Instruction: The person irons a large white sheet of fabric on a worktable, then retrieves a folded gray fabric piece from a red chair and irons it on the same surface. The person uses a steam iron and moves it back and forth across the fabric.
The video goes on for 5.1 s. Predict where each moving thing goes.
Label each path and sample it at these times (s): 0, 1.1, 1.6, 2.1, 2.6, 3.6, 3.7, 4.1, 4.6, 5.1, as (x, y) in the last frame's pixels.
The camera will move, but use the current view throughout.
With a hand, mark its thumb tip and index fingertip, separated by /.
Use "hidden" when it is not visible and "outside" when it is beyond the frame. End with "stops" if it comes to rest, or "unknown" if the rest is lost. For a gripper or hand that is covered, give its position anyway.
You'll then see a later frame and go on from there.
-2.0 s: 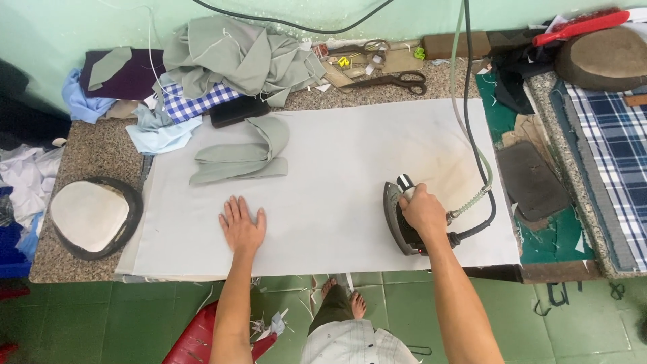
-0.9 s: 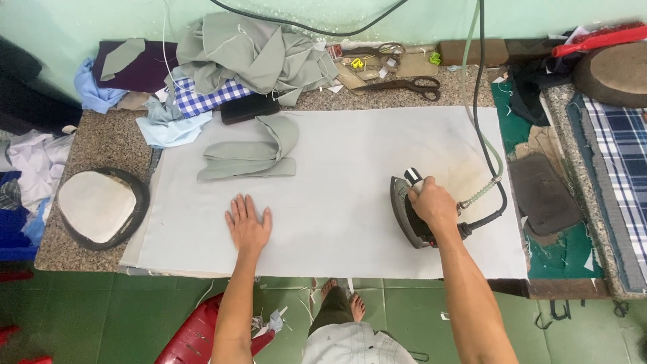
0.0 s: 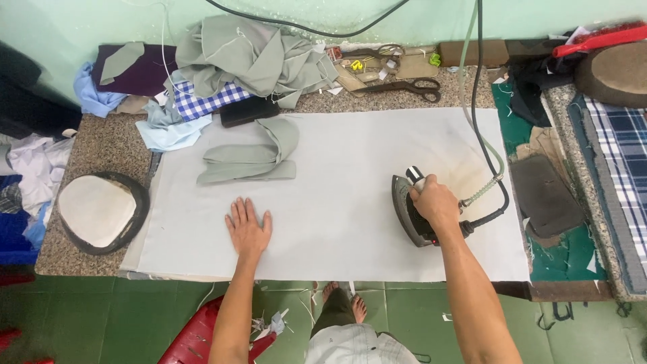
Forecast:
steam iron: (413, 210) (416, 193) (419, 183) (420, 178) (395, 189) (324, 228) (336, 230) (368, 217) (373, 213) (374, 213)
left hand: (267, 213)/(248, 202) (360, 211)/(347, 187) (377, 211)/(362, 188) (378, 209)/(364, 187) (337, 218)/(333, 194) (285, 216)/(279, 190) (306, 215)/(301, 188) (324, 216)/(318, 192) stops
right hand: (412, 192)/(427, 190) (415, 173)/(431, 173) (418, 164)/(433, 163) (417, 154)/(434, 158) (394, 163)/(410, 173) (317, 221)/(329, 217) (333, 218)/(346, 215) (367, 205)/(383, 204) (373, 194)/(392, 198) (373, 193)/(394, 199)

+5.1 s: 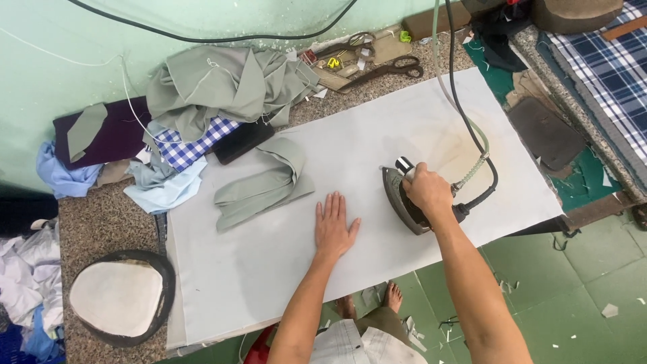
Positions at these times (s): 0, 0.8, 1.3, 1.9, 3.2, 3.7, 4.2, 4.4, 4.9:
steam iron: (407, 199) (385, 163) (374, 153) (401, 193) (412, 209) stops
left hand: (360, 219)/(343, 199) (359, 216)/(343, 195) (311, 248)/(289, 238) (309, 251)/(286, 243) stops
right hand: (401, 181)/(421, 180) (375, 151)/(383, 142) (359, 136)/(371, 129) (393, 174)/(406, 170) (403, 190)/(417, 187) stops

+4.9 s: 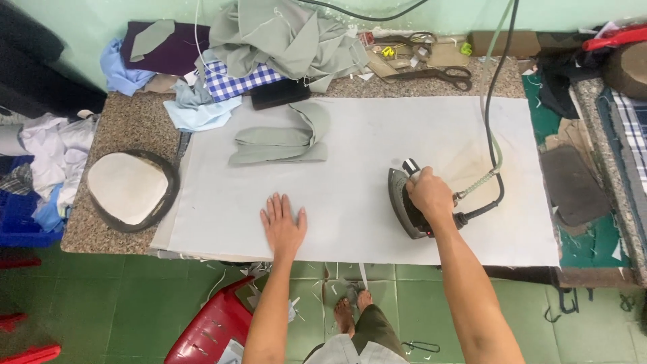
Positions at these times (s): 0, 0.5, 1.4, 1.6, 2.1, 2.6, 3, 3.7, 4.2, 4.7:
steam iron: (409, 203) (410, 203) (413, 203) (413, 205) (411, 203) (409, 202) (410, 200) (413, 201) (411, 184) (405, 140)
left hand: (303, 210)/(285, 197) (303, 210)/(285, 196) (302, 209)/(284, 195) (302, 210)/(284, 196) (302, 210)/(285, 196) (302, 211)/(284, 197) (302, 211)/(284, 197) (303, 211)/(283, 199) (396, 203)/(379, 182) (402, 198)/(381, 179)
right hand: (409, 183)/(424, 185) (410, 183)/(423, 185) (411, 182)/(430, 182) (413, 182)/(430, 182) (409, 181)/(425, 183) (406, 179)/(423, 183) (406, 180)/(422, 183) (406, 180)/(419, 182) (405, 166)/(418, 167) (398, 125)/(410, 125)

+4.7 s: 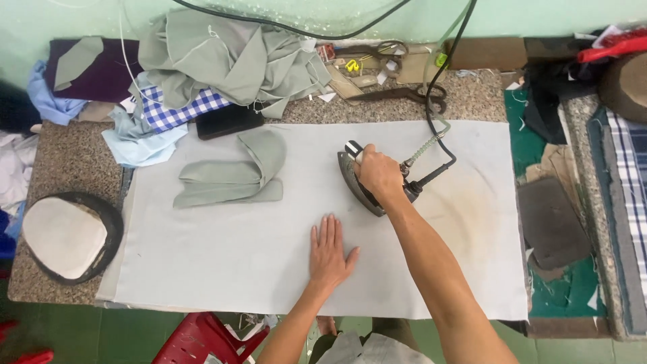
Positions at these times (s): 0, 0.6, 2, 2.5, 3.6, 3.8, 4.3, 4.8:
steam iron: (364, 182) (372, 182) (473, 202) (360, 220) (356, 224) (357, 206) (354, 186) (351, 176)
left hand: (359, 247)/(340, 222) (356, 247)/(338, 220) (339, 230)/(325, 209) (265, 253)/(242, 241) (330, 221)/(311, 200) stops
right hand: (356, 166)/(370, 165) (363, 160)/(375, 161) (463, 181)/(482, 182) (342, 209)/(358, 195) (339, 202)/(359, 206) (342, 186)/(361, 189) (339, 165)/(361, 169) (337, 155)/(359, 158)

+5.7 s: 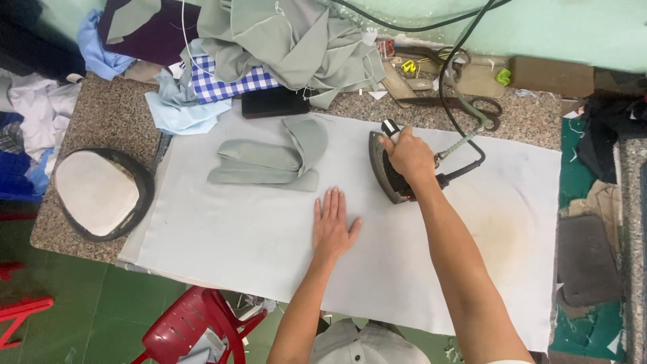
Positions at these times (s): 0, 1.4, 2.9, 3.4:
steam iron: (391, 167) (433, 231) (424, 289) (523, 271)
left hand: (361, 218)/(342, 193) (356, 222)/(340, 198) (358, 255)/(347, 225) (375, 250)/(362, 221)
right hand: (381, 137)/(404, 143) (427, 204)/(445, 208) (416, 274)/(430, 275) (526, 248)/(541, 253)

